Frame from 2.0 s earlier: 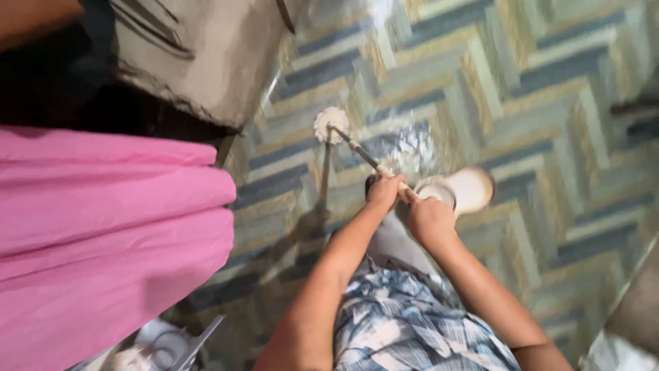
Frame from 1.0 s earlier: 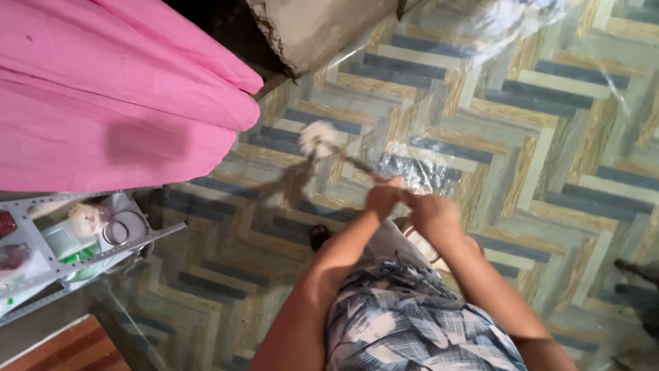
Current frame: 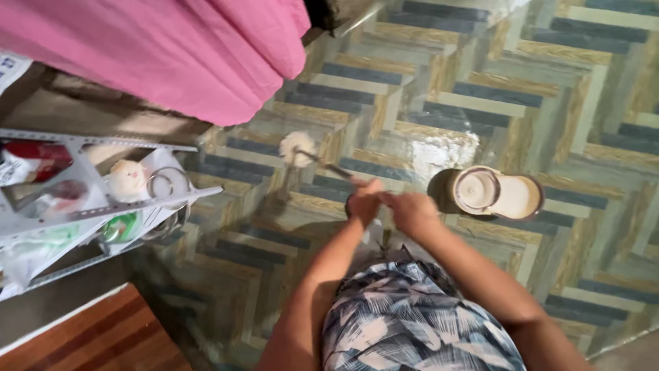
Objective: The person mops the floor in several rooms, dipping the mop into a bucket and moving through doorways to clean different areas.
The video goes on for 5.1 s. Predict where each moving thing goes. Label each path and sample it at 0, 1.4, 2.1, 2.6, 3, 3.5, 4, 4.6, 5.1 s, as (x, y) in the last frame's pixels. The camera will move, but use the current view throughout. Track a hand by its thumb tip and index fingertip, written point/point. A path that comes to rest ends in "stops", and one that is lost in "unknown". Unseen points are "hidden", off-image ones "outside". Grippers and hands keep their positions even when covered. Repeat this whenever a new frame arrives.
spin mop with cream handle: (336, 171) (461, 205) (408, 268) (502, 219) (494, 204) (513, 179) (500, 189) (396, 283) (297, 362)
cream and brown mop bucket: (497, 194) (497, 194) (497, 194) (497, 194) (497, 194) (485, 198) (503, 198) (499, 240) (356, 264)
left hand: (385, 188)/(379, 189) (471, 245)/(470, 240) (421, 273)/(419, 268) (517, 227)/(511, 212) (502, 211)/(496, 200) (515, 183)/(514, 177) (505, 193)/(503, 186) (402, 278)/(397, 278) (302, 358)/(293, 360)
right hand: (398, 211)/(383, 199) (483, 281)/(483, 266) (470, 327)/(460, 296) (517, 262)/(512, 255) (534, 226)/(531, 224) (521, 206)/(525, 215) (500, 203)/(497, 208) (495, 240)/(492, 237) (361, 260)/(360, 263)

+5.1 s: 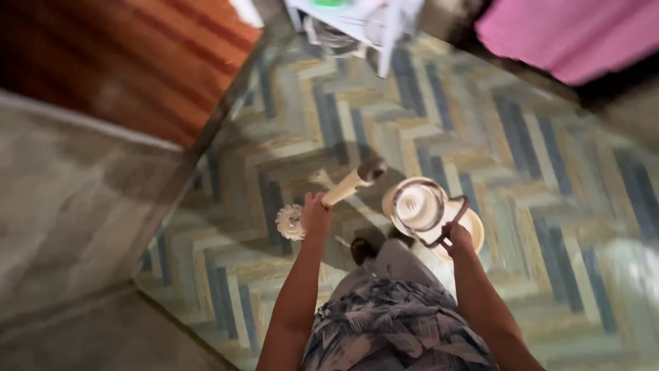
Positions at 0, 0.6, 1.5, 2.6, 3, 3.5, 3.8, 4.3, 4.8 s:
spin mop with cream handle: (322, 202) (234, 144) (160, 105) (157, 167) (271, 230) (327, 256) (308, 303) (332, 335) (363, 364)
cream and brown mop bucket: (432, 217) (311, 86) (188, 61) (183, 67) (183, 67) hidden hidden hidden hidden
left hand: (328, 204)/(322, 197) (243, 139)/(232, 141) (159, 97)/(155, 103) (202, 125)/(193, 159) (261, 214)/(268, 212) (308, 249)/(312, 246) (292, 295)/(300, 287) (311, 319)/(317, 314) (368, 323)/(372, 328)
right hand: (449, 219)/(445, 219) (309, 81)/(310, 81) (177, 44)/(178, 47) (166, 147)/(167, 149) (268, 157)/(264, 178) (284, 182)/(290, 192) (282, 222)/(291, 238) (293, 324)/(303, 345) (365, 347)/outside

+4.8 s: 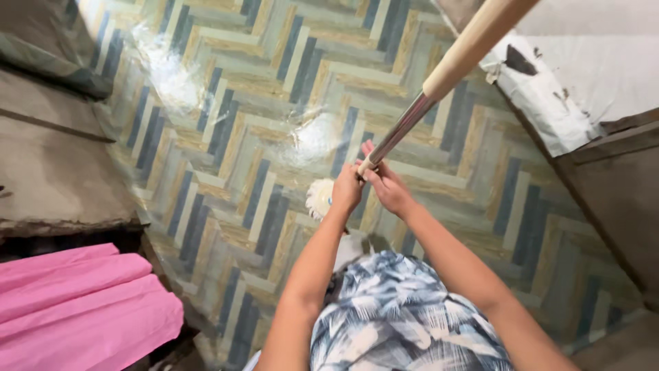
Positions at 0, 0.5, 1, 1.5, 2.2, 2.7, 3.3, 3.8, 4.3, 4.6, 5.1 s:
spin mop with cream handle: (381, 150) (342, 117) (332, 53) (346, 73) (313, 66) (277, 55) (275, 63) (266, 69) (239, 50) (269, 108) (233, 90)
left hand: (365, 175)/(364, 170) (333, 142)/(328, 140) (341, 112)/(320, 89) (355, 97)/(348, 79) (346, 95)/(348, 94) (313, 88)/(316, 81) (307, 96)/(311, 95) (292, 106)/(293, 106) (272, 102)/(261, 74) (304, 148)/(302, 145) (272, 144)/(253, 120)
right hand: (366, 171)/(369, 142) (332, 129)/(332, 124) (320, 61)/(322, 62) (336, 64)/(337, 49) (345, 64)/(347, 53) (296, 50)/(300, 51) (294, 92)/(302, 78) (274, 107)/(280, 91) (264, 81)/(264, 71) (300, 145)/(294, 130) (269, 127)/(268, 119)

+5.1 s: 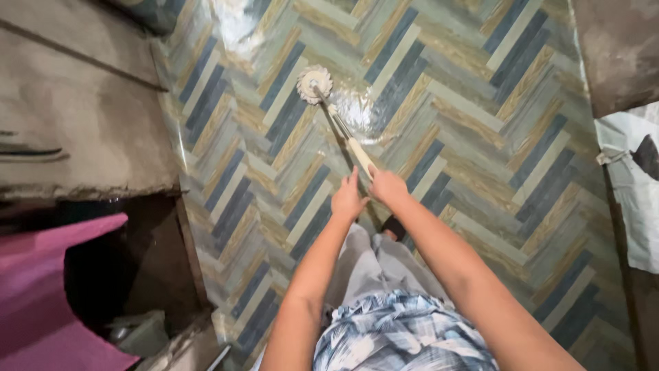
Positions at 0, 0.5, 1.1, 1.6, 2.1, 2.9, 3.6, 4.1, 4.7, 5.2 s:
spin mop with cream handle: (342, 128) (326, 183) (312, 236) (381, 231) (418, 146) (439, 86) (468, 63) (561, 135) (611, 105) (625, 24)
left hand: (368, 202)/(354, 169) (345, 234)/(350, 210) (342, 271)/(342, 260) (400, 283)/(404, 263) (426, 216)/(428, 183) (440, 143)/(446, 124) (461, 122)/(461, 106) (546, 200)/(544, 194) (590, 173)/(588, 164) (590, 94)/(609, 70)
right hand: (372, 185)/(371, 171) (351, 243)/(353, 230) (338, 306)/(338, 288) (397, 316)/(403, 293) (441, 207)/(437, 191) (454, 152)/(453, 133) (476, 131)/(474, 110) (593, 210)/(594, 187) (644, 177)/(651, 146) (627, 92)/(626, 79)

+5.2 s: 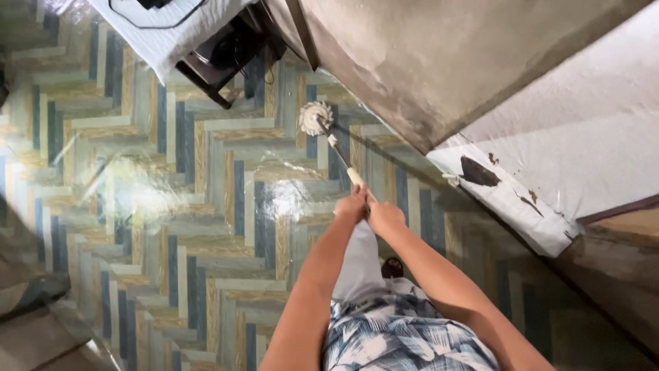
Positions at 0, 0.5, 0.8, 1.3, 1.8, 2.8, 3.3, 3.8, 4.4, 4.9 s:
spin mop with cream handle: (343, 158) (325, 121) (303, 95) (293, 99) (346, 180) (365, 180) (479, 243) (462, 195) (440, 238) (438, 326)
left hand: (364, 208)/(364, 181) (361, 180)/(348, 167) (338, 160)/(325, 129) (355, 156)/(326, 130) (403, 204)/(391, 188) (401, 251)/(397, 217) (510, 302)/(515, 279) (502, 274)/(482, 232) (469, 311)/(455, 278) outside/(464, 340)
right hand: (372, 215)/(368, 200) (361, 173)/(354, 152) (336, 145)/(330, 126) (332, 133)/(331, 121) (418, 202)/(399, 185) (410, 236)/(398, 217) (542, 320)/(527, 290) (508, 251)/(496, 228) (488, 311)/(475, 282) outside

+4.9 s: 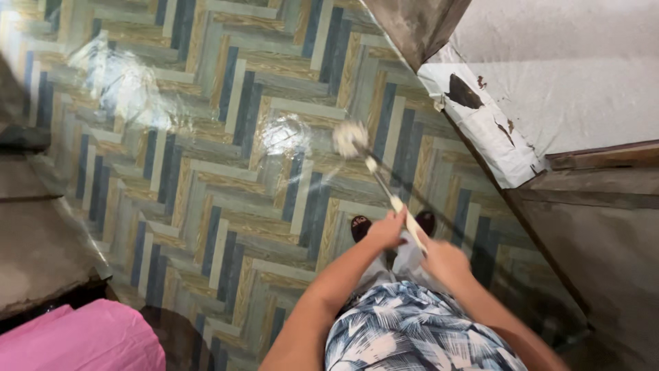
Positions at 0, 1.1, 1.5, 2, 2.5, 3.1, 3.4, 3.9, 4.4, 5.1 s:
spin mop with cream handle: (383, 183) (341, 216) (330, 263) (307, 318) (250, 274) (253, 321) (240, 330) (201, 350) outside outside
left hand: (404, 248)/(405, 208) (388, 279)/(355, 250) (377, 311)/(358, 274) (333, 362)/(332, 327) (291, 340)/(274, 314) (297, 354)/(282, 334) outside/(257, 359) outside outside outside
right hand: (423, 262)/(417, 231) (385, 286)/(374, 251) (372, 328)/(364, 296) outside/(345, 367) (292, 325)/(287, 302) (289, 370)/(289, 353) outside/(278, 365) outside outside outside

